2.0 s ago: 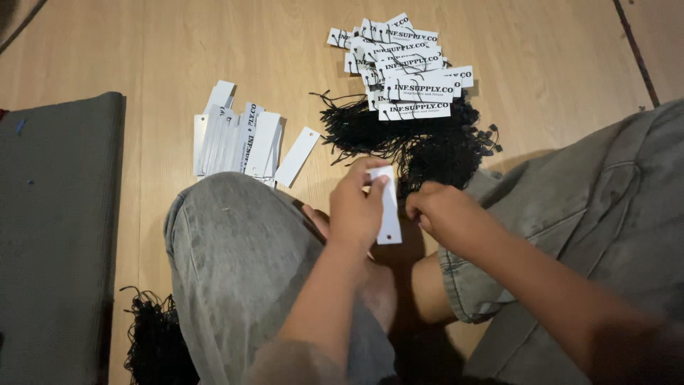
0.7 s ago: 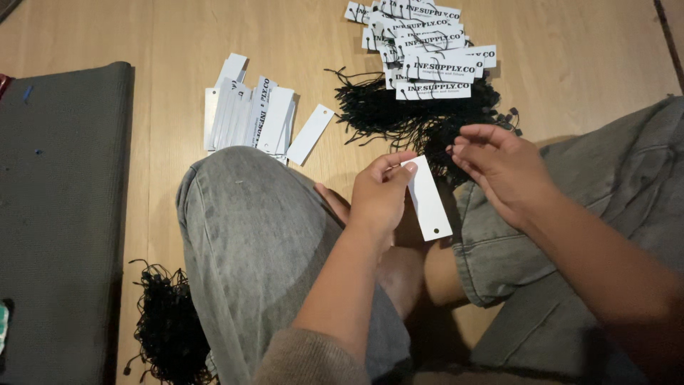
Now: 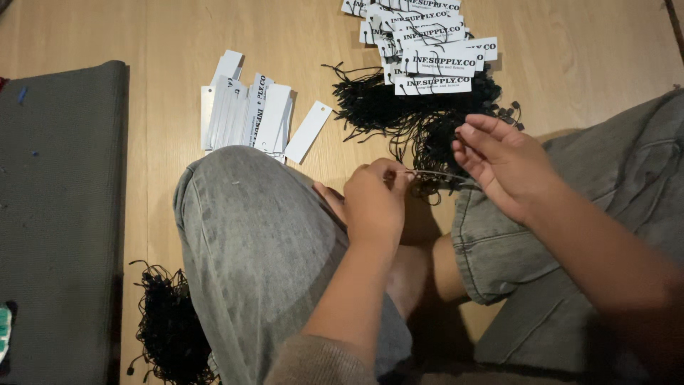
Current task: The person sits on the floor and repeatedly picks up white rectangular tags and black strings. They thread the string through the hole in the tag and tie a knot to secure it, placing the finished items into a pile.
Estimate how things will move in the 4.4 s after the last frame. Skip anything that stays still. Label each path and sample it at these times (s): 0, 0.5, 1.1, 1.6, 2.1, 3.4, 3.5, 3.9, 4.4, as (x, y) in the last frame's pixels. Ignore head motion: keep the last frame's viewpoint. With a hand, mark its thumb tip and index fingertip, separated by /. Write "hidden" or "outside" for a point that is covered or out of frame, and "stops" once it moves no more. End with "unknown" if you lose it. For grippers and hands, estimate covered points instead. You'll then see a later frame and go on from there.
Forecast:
white printed tag: (438, 175) (434, 183) (433, 203) (460, 201) (455, 201) (437, 186) (432, 190) (438, 199) (445, 197)
black string: hidden hidden hidden (444, 157) (438, 164) hidden hidden (408, 164) (407, 162)
left hand: (406, 171)/(405, 171) (434, 198)/(413, 177) (430, 191)/(435, 160) (442, 173)/(444, 156) (441, 177)/(440, 180) (417, 154)/(414, 152) (420, 155)/(420, 152) (431, 166)/(416, 161) (430, 164)/(416, 161)
right hand: (467, 128)/(467, 119) (473, 125)/(481, 114) (464, 142)/(476, 108) (442, 155)/(451, 119) (438, 167)/(444, 134) (435, 163)/(427, 148) (436, 165)/(429, 151) (433, 172)/(427, 161) (435, 170)/(435, 143)

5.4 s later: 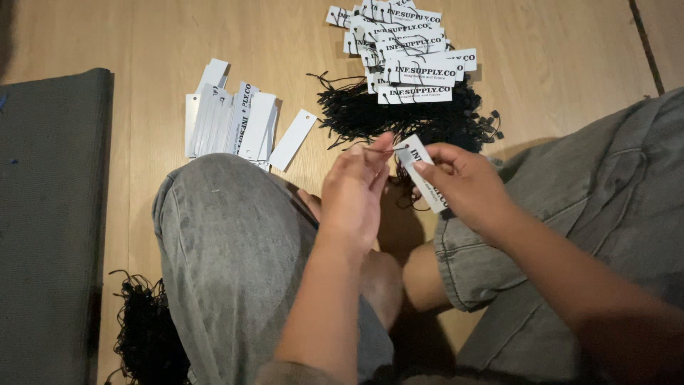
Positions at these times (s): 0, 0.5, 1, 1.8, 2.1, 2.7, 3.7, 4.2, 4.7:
white printed tag: (423, 174) (430, 175) (416, 186) (418, 204) (406, 213) (415, 181) (421, 170) (417, 178) (440, 204)
black string: (387, 150) (405, 158) (403, 170) (412, 173) (408, 179) (389, 160) (389, 151) (382, 158) (415, 173)
left hand: (356, 146)/(378, 146) (401, 155)/(399, 159) (397, 166)/(405, 176) (411, 181)/(420, 187) (405, 182)/(403, 196) (386, 169)/(392, 183) (382, 157)/(387, 153) (372, 155)/(374, 162) (407, 168)/(405, 173)
right hand: (417, 167)/(411, 156) (431, 171)/(425, 134) (406, 185)/(404, 151) (453, 143)/(457, 126) (457, 140)/(459, 128) (442, 148)/(436, 137) (425, 161)/(416, 160) (417, 159)/(406, 173) (428, 158)/(400, 166)

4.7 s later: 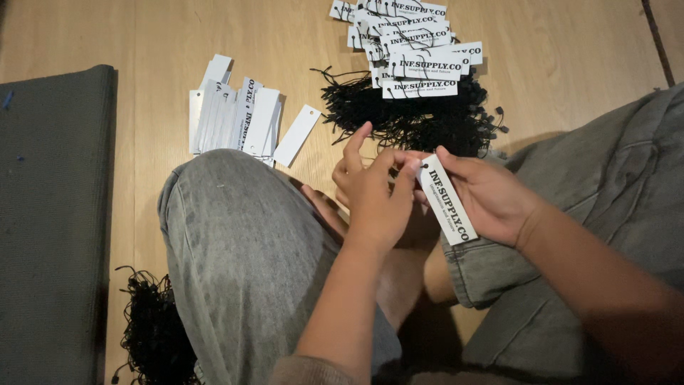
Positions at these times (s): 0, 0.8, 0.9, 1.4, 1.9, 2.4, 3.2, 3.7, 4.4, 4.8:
white printed tag: (446, 199) (419, 182) (405, 178) (409, 146) (413, 181) (404, 131) (416, 147) (405, 119) (397, 175) (399, 158)
black string: (421, 168) (389, 164) (375, 170) (385, 163) (387, 162) (388, 168) (418, 154) (395, 158) (377, 156) (383, 154)
left hand: (413, 162)/(411, 168) (382, 160)/(381, 161) (369, 161)/(371, 168) (370, 149)/(376, 152) (381, 162)/(374, 169) (371, 159)/(372, 159) (410, 166)/(409, 169) (385, 157)/(390, 164) (362, 152)/(370, 142) (372, 156)/(371, 153)
right hand: (433, 152)/(406, 161) (433, 158)/(440, 129) (425, 163)/(432, 133) (405, 184)/(406, 169) (433, 155)/(439, 139) (415, 177)/(423, 164) (417, 166)/(430, 138) (412, 171)/(407, 160) (433, 153)/(424, 144) (428, 162)/(414, 151)

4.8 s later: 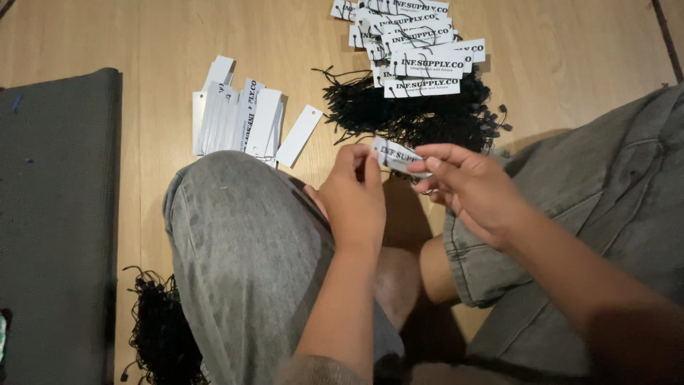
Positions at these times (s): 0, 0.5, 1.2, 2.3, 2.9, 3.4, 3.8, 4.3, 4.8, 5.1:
white printed tag: (401, 158) (409, 166) (419, 182) (449, 84) (439, 62) stops
black string: (385, 155) (390, 161) (406, 171) (432, 83) (424, 63) stops
white printed tag: (298, 136) (298, 136) (298, 136) (298, 136) (298, 136) (298, 136) (313, 136) (330, 137) (324, 137) (330, 133)
left hand: (374, 157)/(372, 154) (370, 157)/(373, 153) (386, 159)/(386, 154) (373, 185)/(352, 155) (391, 187)/(372, 167) (374, 192)/(353, 154) (327, 130)/(311, 105) (329, 145)/(317, 139) (324, 147)/(312, 135) (326, 142)/(328, 134)
right hand: (429, 162)/(415, 151) (416, 173)/(402, 169) (426, 173)/(411, 163) (453, 87)/(459, 70) (438, 64)/(460, 26) (415, 201)/(394, 171) (414, 204)/(410, 201) (408, 192)/(404, 184) (394, 181)/(401, 174) (399, 173)/(405, 168)

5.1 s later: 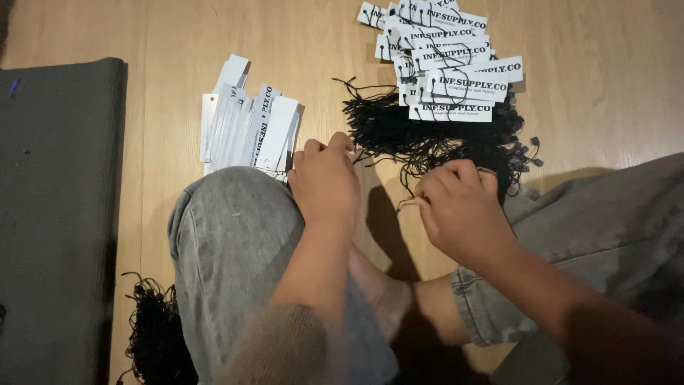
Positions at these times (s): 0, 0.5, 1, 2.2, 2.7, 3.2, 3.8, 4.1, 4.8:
white printed tag: (348, 153) (340, 157) (348, 140) (445, 239) (454, 242) (446, 235) (461, 195) (492, 178) (464, 184)
black string: (409, 201) (414, 190) (414, 192) (447, 189) (446, 194) (446, 194) (428, 162) (430, 154) (431, 167)
left hand: (343, 162)/(346, 154) (341, 169)/(335, 155) (351, 137)/(355, 131) (456, 203)/(449, 193) (452, 199)/(443, 194) (445, 199)/(442, 191) (388, 168)/(402, 167) (369, 169)/(359, 173) (431, 183)/(421, 170)
right hand: (419, 203)/(425, 198) (428, 195)/(431, 197) (429, 197)/(431, 196) (458, 200)/(453, 187) (456, 204)/(443, 197) (463, 202)/(443, 191) (459, 197)/(448, 204) (492, 174)/(474, 184) (478, 179)/(452, 191)

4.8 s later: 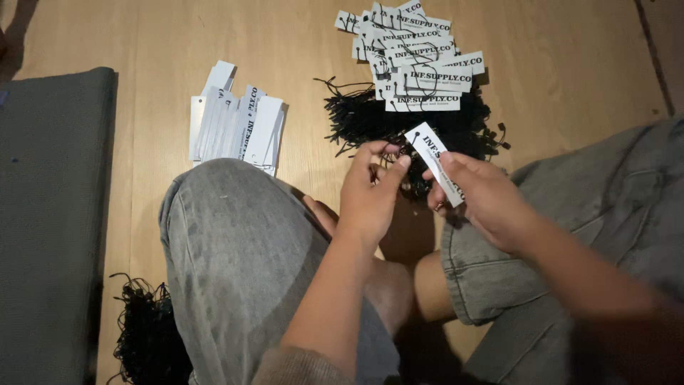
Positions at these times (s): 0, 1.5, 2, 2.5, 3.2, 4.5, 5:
white printed tag: (436, 164) (407, 182) (426, 194) (447, 205) (430, 191) (413, 163) (399, 191)
black string: (406, 150) (396, 156) (420, 160) (438, 175) (417, 167) (398, 165) (393, 178)
left hand: (405, 160)/(396, 152) (402, 157)/(406, 152) (429, 164)/(430, 158) (441, 182)/(437, 167) (421, 168)/(419, 166) (380, 160)/(372, 164) (385, 161)/(374, 159)
right hand: (448, 157)/(427, 172) (439, 163)/(421, 169) (422, 183)/(399, 205) (435, 164)/(411, 168) (459, 150)/(441, 145) (416, 192)/(404, 189) (433, 168)/(421, 165)

